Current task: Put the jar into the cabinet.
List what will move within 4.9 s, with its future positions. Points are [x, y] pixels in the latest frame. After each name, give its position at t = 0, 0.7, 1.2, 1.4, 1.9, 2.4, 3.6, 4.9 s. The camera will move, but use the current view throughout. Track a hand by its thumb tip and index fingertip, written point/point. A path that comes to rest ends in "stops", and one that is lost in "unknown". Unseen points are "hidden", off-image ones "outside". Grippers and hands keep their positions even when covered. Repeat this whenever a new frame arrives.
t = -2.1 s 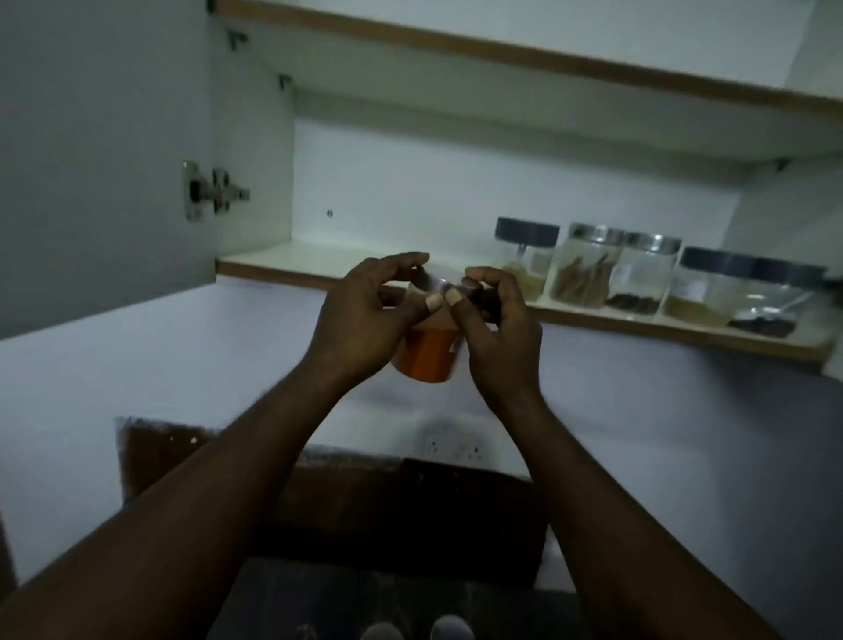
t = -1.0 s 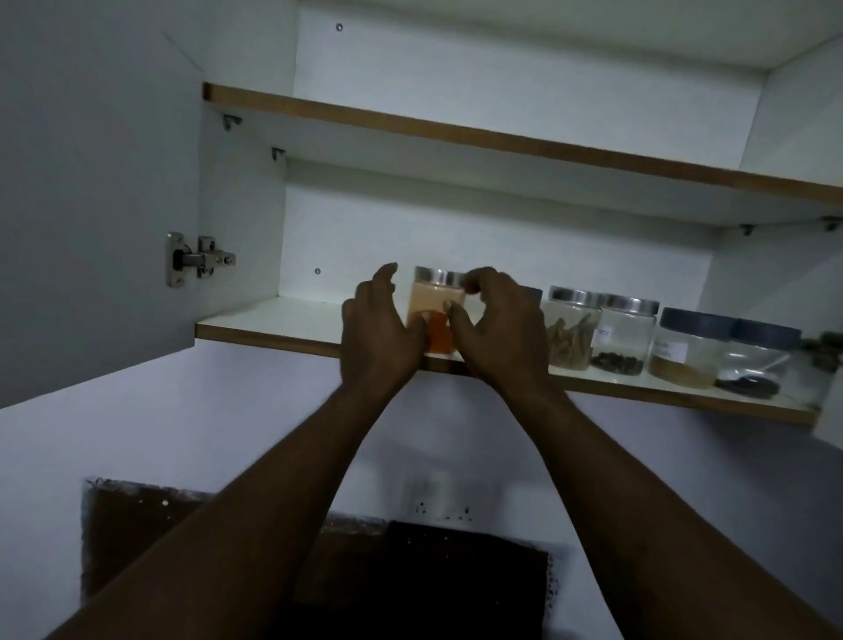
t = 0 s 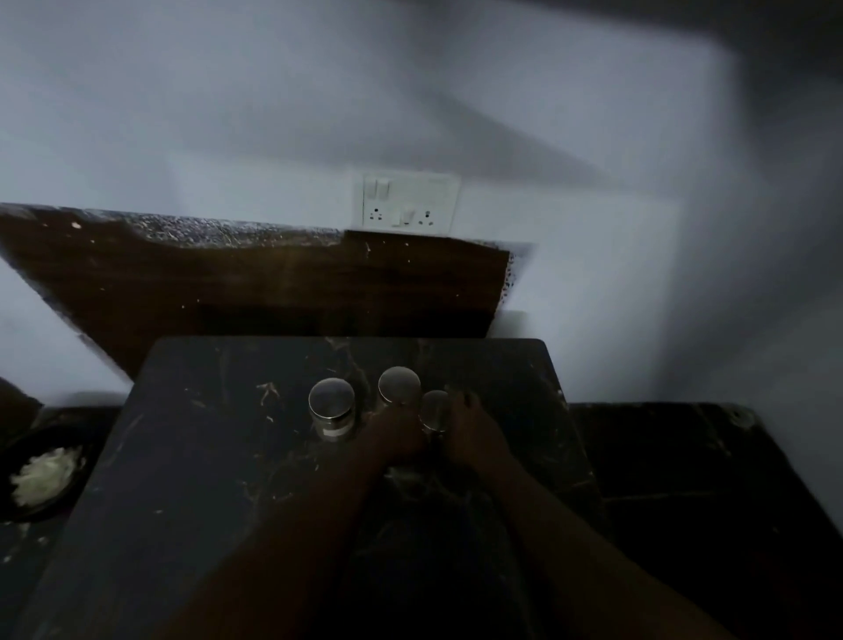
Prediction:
steel-lid jar of black pepper: [436, 414] [438, 396] [336, 234] [160, 39] hidden outside hidden outside
left hand: [432, 425]/[430, 422] [420, 403]/[425, 378] [365, 265]/[352, 147] [269, 109]/outside unknown
right hand: [427, 443]/[447, 387] [421, 409]/[446, 363] [385, 239]/[388, 179] [240, 72]/outside outside outside [314, 427]/[328, 379] outside

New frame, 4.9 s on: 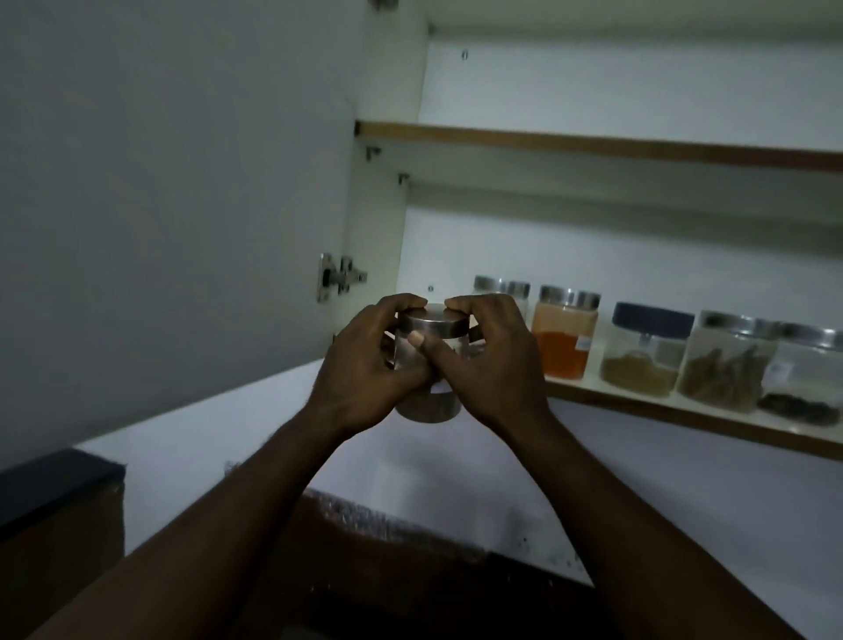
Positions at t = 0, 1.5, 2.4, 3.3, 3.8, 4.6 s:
steel-lid jar of cinnamon pieces: [429, 363] hidden hidden [459, 297] stops
steel-lid jar of green spice: outside outside outside [407, 381] [377, 262] [379, 279]
left hand: [433, 363]/[424, 304] outside outside [408, 386]/[386, 317] [379, 269]/[352, 232] [384, 320]/[359, 276]
right hand: [421, 335]/[446, 307] outside outside [402, 361]/[430, 330] [361, 247]/[395, 238] [379, 280]/[395, 259]

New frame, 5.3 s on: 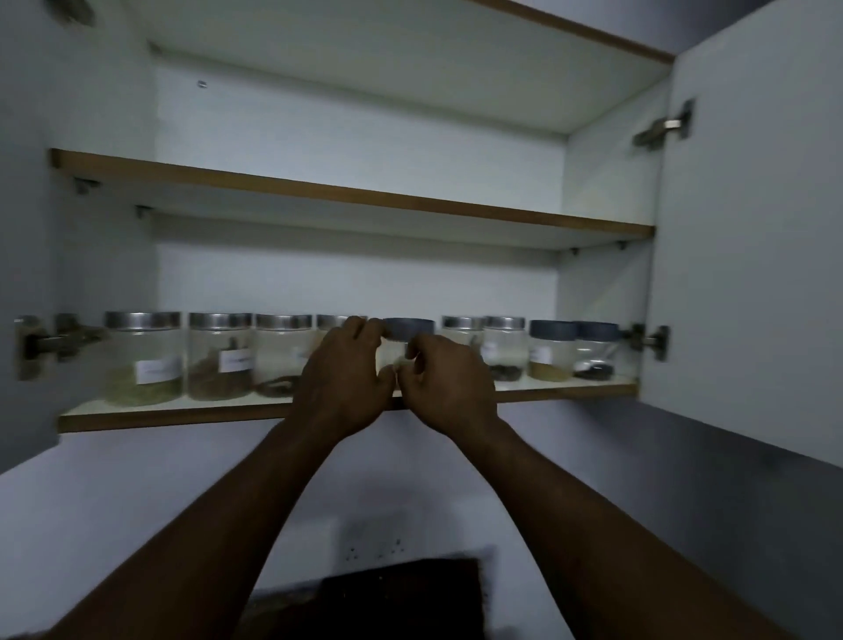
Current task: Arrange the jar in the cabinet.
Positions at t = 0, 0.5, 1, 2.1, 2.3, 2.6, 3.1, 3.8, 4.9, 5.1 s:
grey-lid jar of black pepper: [597, 351] [597, 351] [590, 344] [566, 341] [566, 340] [566, 342] [567, 343] [575, 338] [592, 343] [592, 343]
grey-lid jar of coriander powder: [552, 350] [552, 350] [563, 347] [503, 341] [503, 341] [503, 341] [503, 341] [503, 341] [515, 337] [528, 342]
left hand: [389, 366]/[388, 332] [570, 389]/[568, 344] [591, 365]/[556, 312] [561, 346]/[552, 321] [567, 354]/[555, 318] [564, 361]/[553, 309] [556, 357]/[548, 313] [563, 349]/[562, 310] [520, 351]/[500, 310] [520, 340]/[520, 308]
right hand: [399, 361]/[410, 355] [588, 362]/[602, 343] [589, 359]/[605, 318] [567, 346]/[573, 312] [569, 346]/[576, 316] [572, 347]/[577, 315] [577, 346]/[573, 319] [564, 334]/[582, 310] [525, 358]/[530, 327] [530, 351]/[543, 316]

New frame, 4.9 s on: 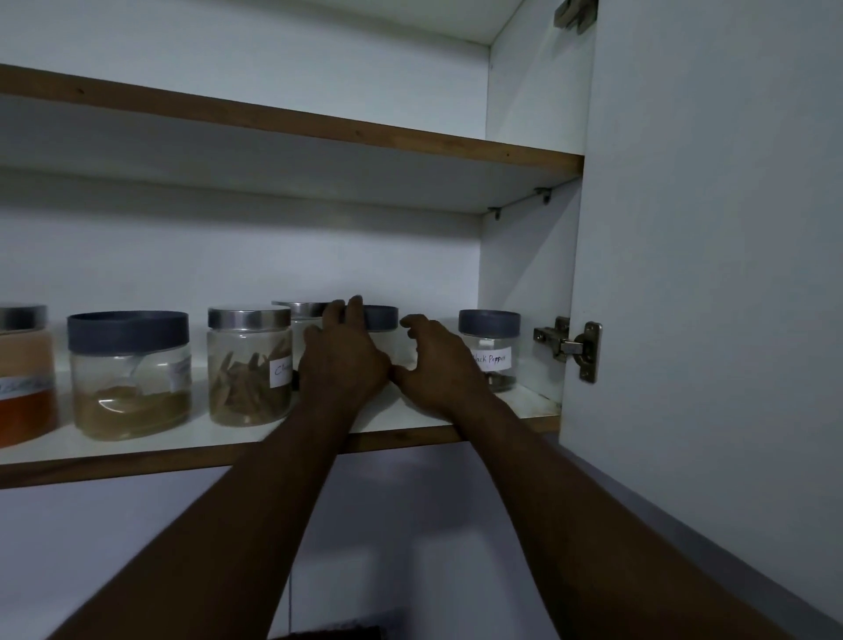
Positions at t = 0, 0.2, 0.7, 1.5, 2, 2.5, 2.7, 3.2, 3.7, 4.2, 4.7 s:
grey-lid jar of coriander powder: [377, 338] [394, 345] [402, 348] [414, 350] [418, 348] [427, 347] [426, 347] [420, 339] stops
steel-lid jar of cloves: [303, 337] [303, 337] [303, 337] [303, 337] [303, 337] [303, 337] [303, 337] [303, 337] [298, 342] [335, 348] [348, 350]
left hand: [380, 359]/[354, 297] [374, 344]/[380, 292] [368, 347]/[366, 325] [416, 379]/[384, 346] [424, 377]/[390, 342] [429, 377]/[398, 333] [426, 378]/[389, 334] [308, 382]/[317, 377] [331, 358]/[265, 327] [348, 361]/[334, 348] [363, 364]/[337, 346]
right hand: [385, 370]/[402, 323] [393, 360]/[423, 305] [395, 367]/[434, 302] [420, 376]/[443, 347] [431, 375]/[448, 364] [425, 372]/[441, 369] [421, 372]/[438, 371] [407, 379]/[423, 382] [353, 388]/[370, 387] [345, 382]/[385, 345] [368, 378]/[382, 336]

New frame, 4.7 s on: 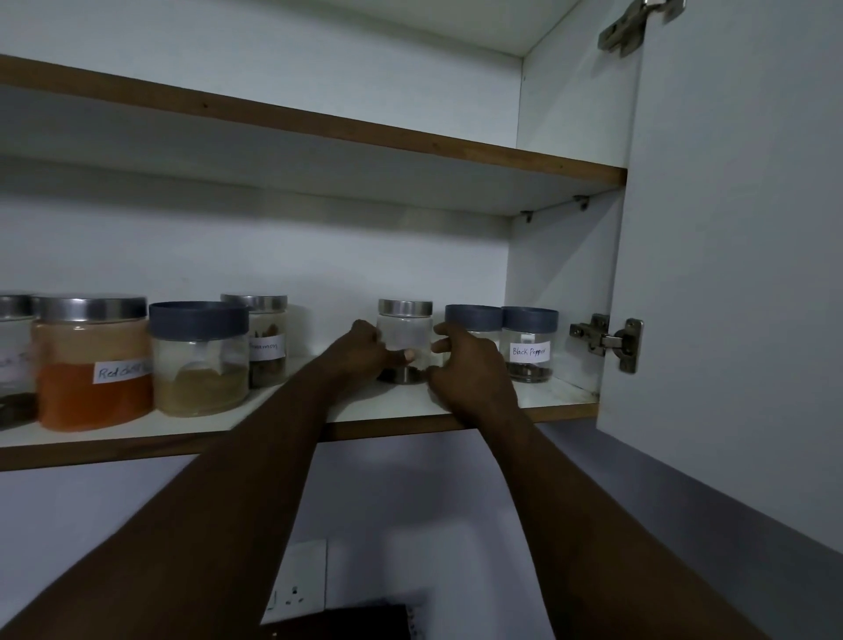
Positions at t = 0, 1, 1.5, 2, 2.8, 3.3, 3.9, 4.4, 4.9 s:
steel-lid jar of cinnamon sticks: [261, 339] [261, 339] [261, 339] [261, 339] [256, 336] [315, 339] [350, 340] [361, 340] [355, 322]
left hand: [415, 356]/[385, 339] [422, 355]/[395, 339] [421, 352]/[393, 337] [402, 340]/[373, 309] [278, 367]/[225, 318] [332, 370]/[287, 332] [362, 376]/[327, 346] [368, 372]/[339, 343] [248, 350]/[238, 279]
right hand: [423, 368]/[433, 330] [433, 363]/[439, 327] [429, 364]/[443, 336] [430, 355]/[444, 349] [265, 375]/[317, 330] [325, 361]/[356, 329] [359, 362]/[385, 347] [361, 360]/[394, 325] [318, 353]/[342, 358]

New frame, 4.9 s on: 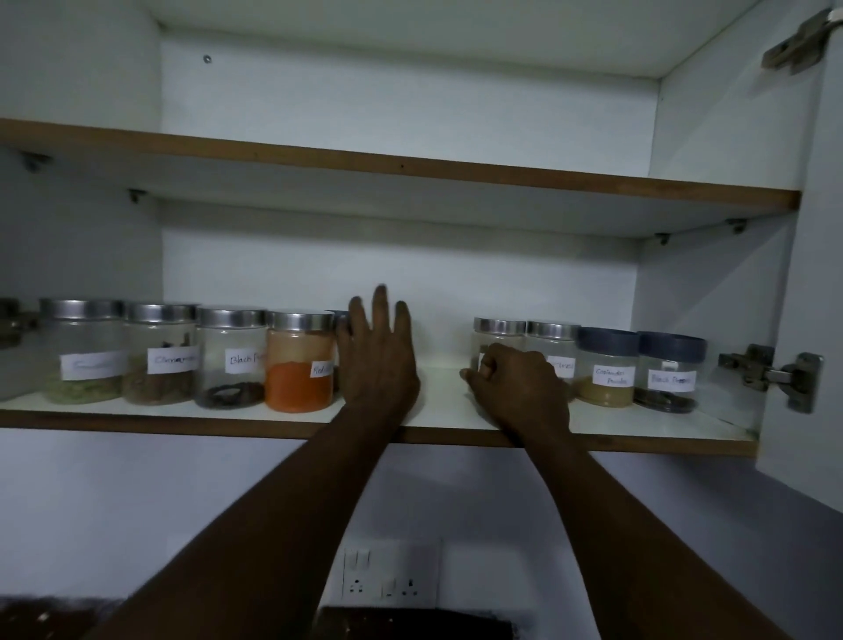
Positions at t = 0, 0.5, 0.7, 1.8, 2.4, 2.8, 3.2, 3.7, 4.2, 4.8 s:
grey-lid jar of garam masala: [340, 337] [339, 342] [341, 340] [461, 352] [429, 348] [433, 353] [438, 359] stops
left hand: [404, 360]/[399, 299] [398, 357]/[387, 296] [397, 364]/[403, 310] [466, 382]/[470, 321] [446, 350]/[402, 319] [462, 363]/[416, 330] [434, 372]/[408, 346] [446, 382]/[415, 368] [458, 382]/[427, 367] [390, 385]/[384, 371]
right hand: [464, 366]/[482, 372] [461, 369]/[480, 378] [460, 367]/[478, 377] [471, 366]/[486, 374] [447, 379]/[464, 352] [427, 388]/[463, 331] [454, 388]/[468, 346] [459, 383]/[466, 370] [464, 376]/[468, 377] [450, 379]/[466, 393]

